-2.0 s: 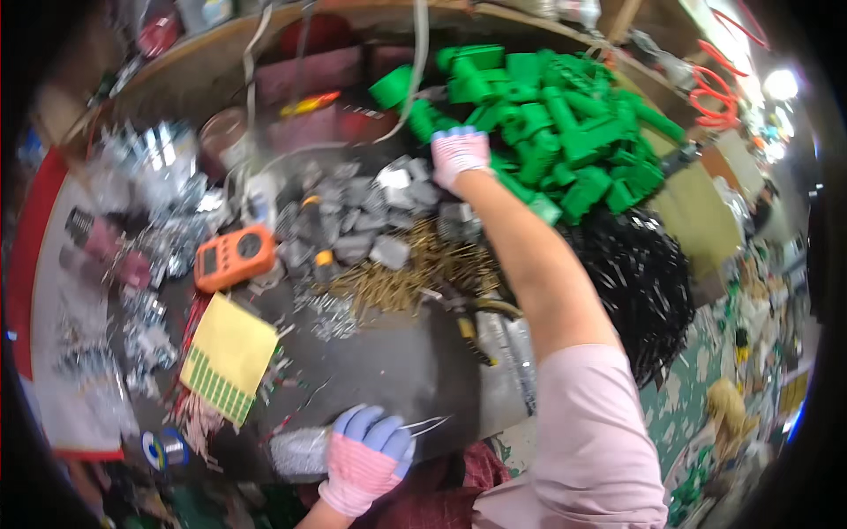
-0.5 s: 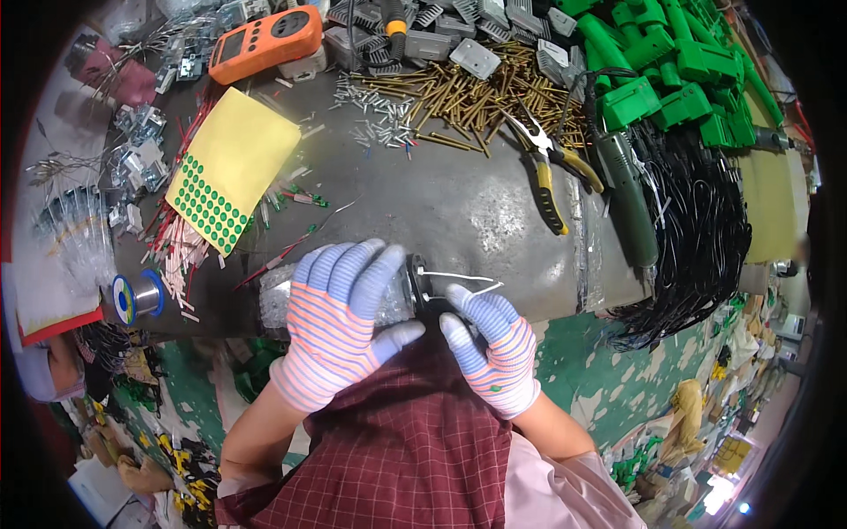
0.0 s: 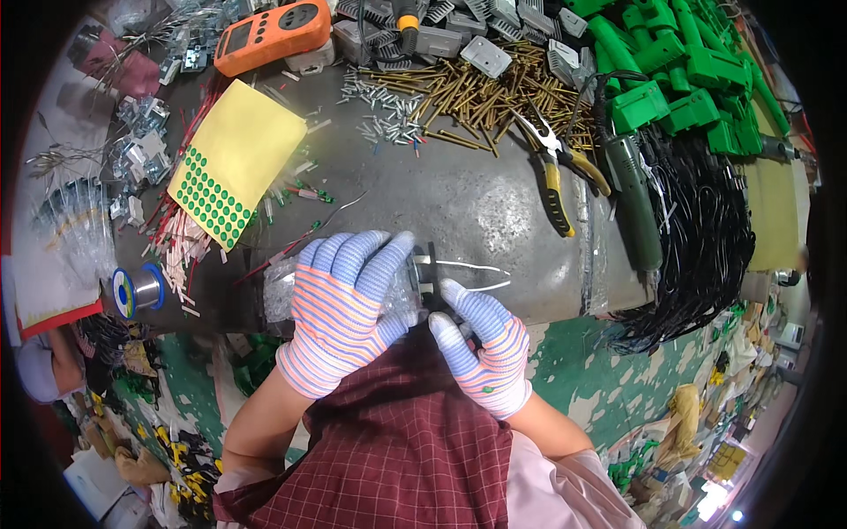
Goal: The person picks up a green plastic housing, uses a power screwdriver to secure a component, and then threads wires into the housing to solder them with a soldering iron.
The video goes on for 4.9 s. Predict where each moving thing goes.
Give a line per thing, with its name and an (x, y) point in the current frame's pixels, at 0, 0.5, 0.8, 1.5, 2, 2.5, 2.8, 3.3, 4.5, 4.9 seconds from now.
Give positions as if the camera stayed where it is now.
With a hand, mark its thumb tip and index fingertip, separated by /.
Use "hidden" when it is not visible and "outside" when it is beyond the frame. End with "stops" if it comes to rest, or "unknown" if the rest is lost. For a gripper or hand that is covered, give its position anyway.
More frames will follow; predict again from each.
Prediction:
black plastic spacer plate: (431, 278) (437, 273) (432, 284) (414, 292) (417, 286) (416, 287) hidden hidden (420, 287) (420, 287)
green plastic housing half with handle: (634, 102) (634, 102) (634, 102) (634, 102) (634, 102) (705, 134) (443, 319) (376, 317) (242, 182) (333, 203)
green plastic housing cover half: hidden hidden hidden hidden hidden (680, 161) (465, 353) (479, 292) (572, 62) (572, 62)
left hand: (421, 315)/(407, 239) (420, 314)/(405, 234) (420, 321)/(421, 244) (416, 328)/(402, 254) (418, 325)/(399, 251) (425, 332)/(402, 251) (464, 378)/(446, 280) (412, 370)/(293, 230) (204, 274)/(233, 211) (312, 269)/(291, 238)
right hand: (431, 326)/(442, 286) (432, 319)/(449, 277) (439, 319)/(449, 282) (415, 326)/(414, 283) (653, 130)/(651, 82) (674, 166)/(681, 131) (466, 408)/(465, 246) (478, 393)/(558, 227) (458, 152)/(449, 129) (457, 165)/(457, 132)

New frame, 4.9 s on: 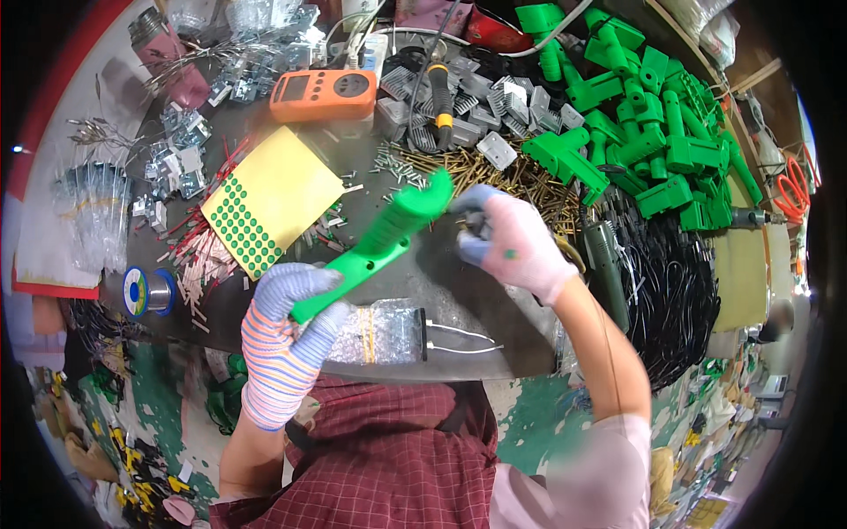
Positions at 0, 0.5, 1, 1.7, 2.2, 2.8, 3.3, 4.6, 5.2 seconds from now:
green plastic housing half with handle: (364, 258) (432, 279) (425, 271) (433, 276) (523, 322) (456, 307) (458, 311) (446, 311) (445, 312)
dark green power screwdriver: (606, 275) (606, 275) (606, 275) (606, 275) (606, 275) (606, 275) (606, 275) (593, 341) (585, 337)
long brass screw: (468, 222) (481, 250) (496, 288) (481, 338) (470, 371) hidden hidden hidden hidden
long brass screw: (472, 226) hidden hidden (458, 282) (470, 392) hidden hidden (474, 346) hidden
left hand: (338, 309)/(328, 280) (390, 338)/(389, 314) (403, 323)/(396, 304) (415, 328)/(413, 307) (418, 376)/(402, 276) unknown
right hand: (462, 240)/(466, 212) (491, 290)/(495, 265) (508, 291)/(521, 266) (486, 315)/(528, 281) (526, 386)/(549, 341) (475, 343)/(482, 309) (425, 380)/(488, 318) (658, 327)/(639, 303) (654, 321)/(627, 286)

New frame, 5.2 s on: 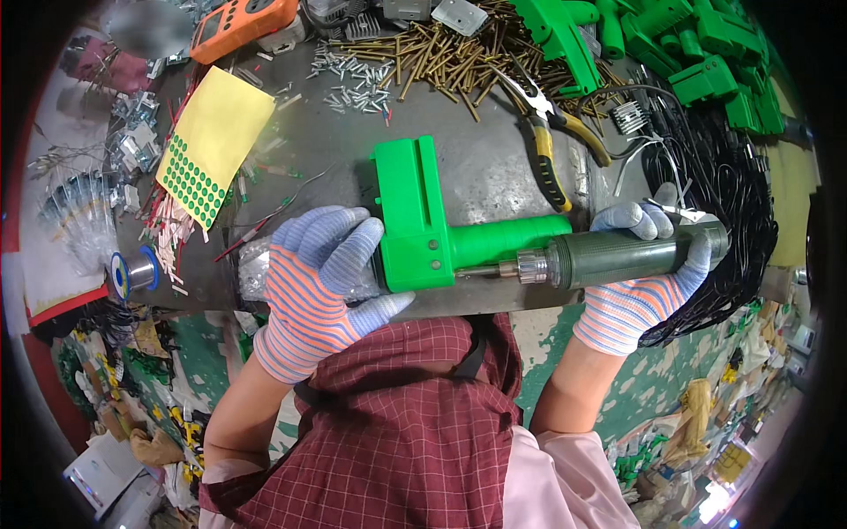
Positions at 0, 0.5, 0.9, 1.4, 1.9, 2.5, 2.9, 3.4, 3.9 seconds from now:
bubble-wrapped metal heating plate with white leads: (311, 270) (306, 270) (303, 270) (315, 266) (315, 269) (310, 272) (315, 271) (302, 294) (286, 273)
green plastic housing half with handle: (418, 227) (421, 228) (415, 229) (411, 230) (410, 231) (412, 228) (411, 229) (447, 247) (428, 259)
dark green power screwdriver: (619, 257) (616, 259) (618, 262) (618, 217) (607, 202) (613, 203) (703, 183) (640, 167) (640, 167)
left hand: (393, 296)/(380, 224) (407, 306)/(376, 227) (403, 303)/(375, 227) (377, 246)/(357, 213) (384, 260)/(360, 231) (390, 251)/(364, 222) (356, 309)/(327, 267) (338, 349)/(327, 271) (409, 268)/(391, 232)
right hand: (711, 240)/(673, 186) (702, 252)/(671, 196) (702, 262)/(680, 202) (711, 209)/(676, 145) (685, 175)/(654, 140) (685, 182)/(658, 148) (738, 150)/(706, 130) (516, 292)/(541, 198) (481, 219)/(491, 200)

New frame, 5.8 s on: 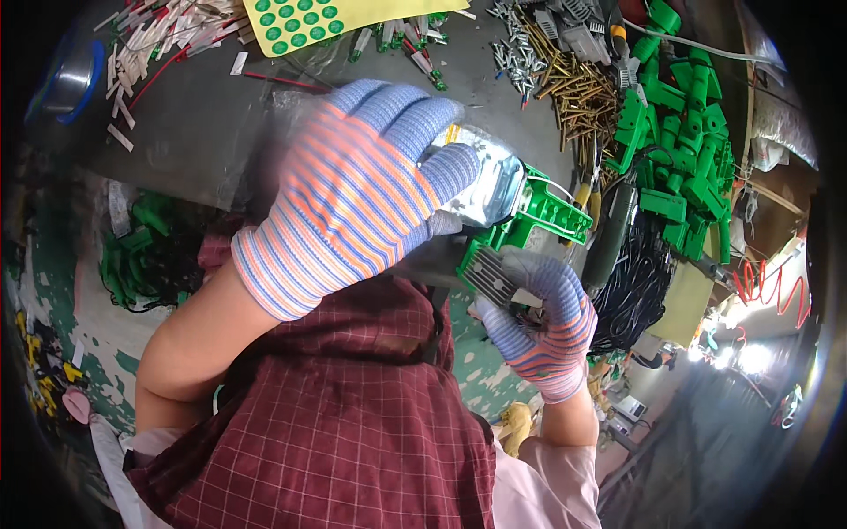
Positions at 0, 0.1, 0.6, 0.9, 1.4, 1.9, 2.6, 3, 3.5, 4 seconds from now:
bubble-wrapped metal heating plate with white leads: (430, 172) (438, 169) (434, 165) (440, 161) (434, 173) (405, 162) (407, 158) (428, 154) (420, 160) (420, 160)
black plastic spacer plate: (517, 192) (522, 194) (522, 193) (521, 193) (520, 193) hidden hidden hidden (555, 191) hidden
green plastic housing half with handle: (523, 222) (525, 220) (525, 217) (526, 213) (531, 220) (565, 204) (548, 216) (563, 215) (592, 214) (643, 295)
grey finned plastic insert: (491, 276) (493, 274) (491, 272) (488, 268) (481, 268) hidden hidden hidden (544, 271) hidden
left hand: (436, 217)/(444, 159) (434, 217)/(449, 159) (442, 225)/(449, 166) (444, 225)/(439, 165) (446, 223)/(451, 159) (675, 331)/(691, 299) (572, 311)/(569, 300) (622, 289)/(651, 259) (393, 64)/(404, 47) (658, 290)/(671, 250)
right hand: (486, 302)/(509, 266) (487, 300)/(509, 261) (481, 309)/(506, 265) (483, 306)/(502, 257) (470, 301)/(494, 248) (402, 199)/(463, 115) (412, 198)/(440, 132) (458, 226)/(478, 169) (576, 257)/(600, 233) (651, 275)/(626, 230)

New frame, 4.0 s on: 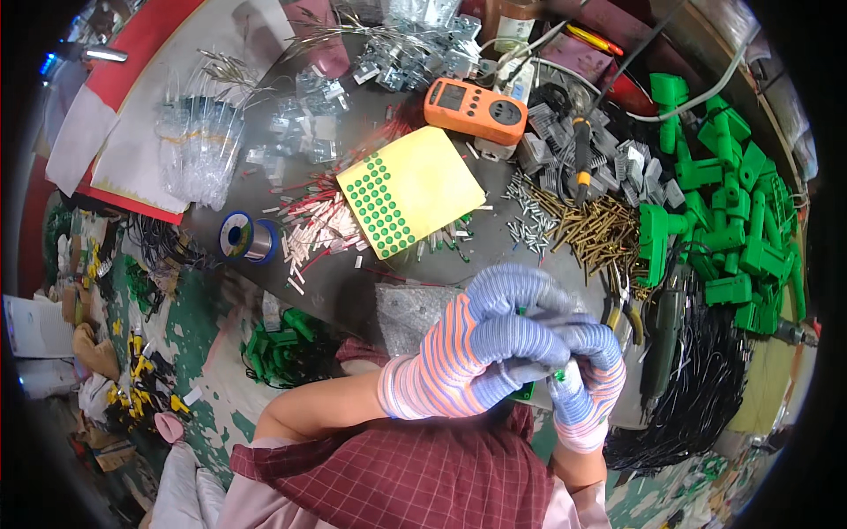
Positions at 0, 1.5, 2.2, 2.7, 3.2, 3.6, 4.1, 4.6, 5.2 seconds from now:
bubble-wrapped metal heating plate with white leads: (426, 317) (448, 318) (447, 322) (446, 323) (447, 322) (446, 321) stops
green plastic housing half with handle: (527, 384) (531, 342) (526, 332) (524, 329) (525, 325) (522, 320) (524, 332) (548, 330) (534, 339)
grey finned plastic insert: hidden (501, 383) (505, 385) (506, 385) (504, 386) (503, 382) (504, 382) (508, 390) (511, 399)
small indicator lamp with red and black wires: hidden (531, 277) (536, 284) (535, 284) (531, 284) (534, 287) (537, 289) (580, 324) (580, 324)
small green indicator lamp with wires: (560, 374) (548, 332) (543, 325) (570, 336) (570, 336) (574, 336) (568, 331) (534, 364) (546, 336)
left hand: (550, 382)/(557, 355) (494, 304)/(487, 291) (496, 311)/(494, 296) (496, 314)/(496, 296) (495, 316)/(497, 294) (495, 317)/(500, 292) (497, 311)/(498, 291) (530, 378)/(529, 338) (508, 367)/(521, 352)
right hand: (554, 373)/(545, 346) (563, 346)/(565, 339) (549, 340)/(556, 332) (550, 341)/(554, 332) (550, 343)/(555, 337) (552, 342)/(559, 340) (552, 336)/(558, 319) (552, 386)/(556, 362) (555, 361)/(555, 340)

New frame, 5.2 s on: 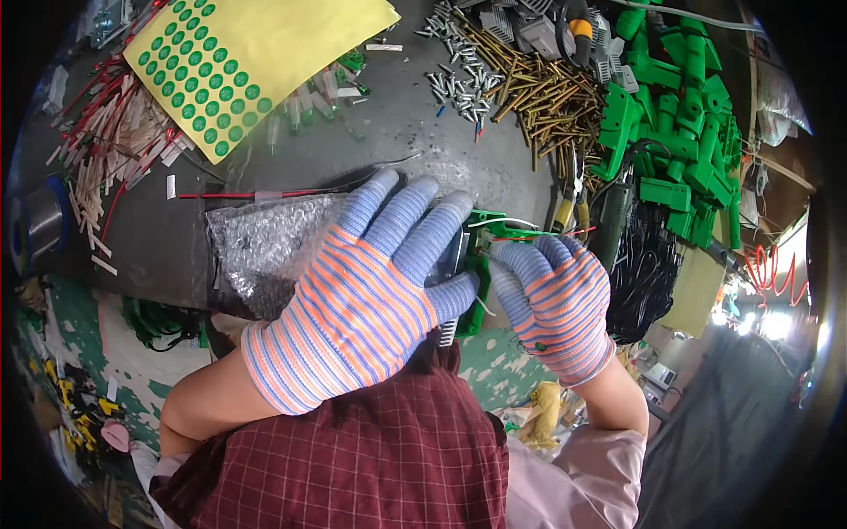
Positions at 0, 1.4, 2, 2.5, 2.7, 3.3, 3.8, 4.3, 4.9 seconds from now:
bubble-wrapped metal heating plate with white leads: (331, 249) (326, 248) (319, 264) (339, 273) (330, 273) (365, 279) (377, 275) (344, 260) (344, 260)
green plastic housing half with handle: (479, 258) (477, 254) (464, 268) (479, 275) (467, 287) (478, 275) (484, 270) (474, 280) (463, 271)
grey finned plastic insert: (447, 331) (443, 331) (430, 349) (436, 340) (429, 342) (427, 341) (424, 340) (430, 334) (414, 329)
small indicator lamp with red and black wires: (545, 234) (536, 198) (510, 222) (545, 237) (544, 242) (539, 255) (536, 263) (508, 241) hidden
small green indicator lamp with wires: (495, 251) hidden hidden (514, 289) (516, 284) (523, 272) (528, 262) (510, 274) (496, 269)
left hand: (444, 302)/(461, 278) (454, 286)/(472, 215) (432, 303)/(450, 264) (439, 308)/(451, 274) (445, 279)/(443, 249) (491, 279)/(499, 256) (493, 261)/(494, 245) (458, 236)/(468, 226) (470, 270)/(483, 259)
right hand: (502, 279)/(502, 251) (473, 256)/(482, 225) (465, 260)/(490, 244) (610, 244)/(621, 236) (483, 286)/(511, 252) (526, 289)/(535, 284) (594, 343)/(576, 347) (501, 288)/(526, 265) (497, 272)/(516, 264)

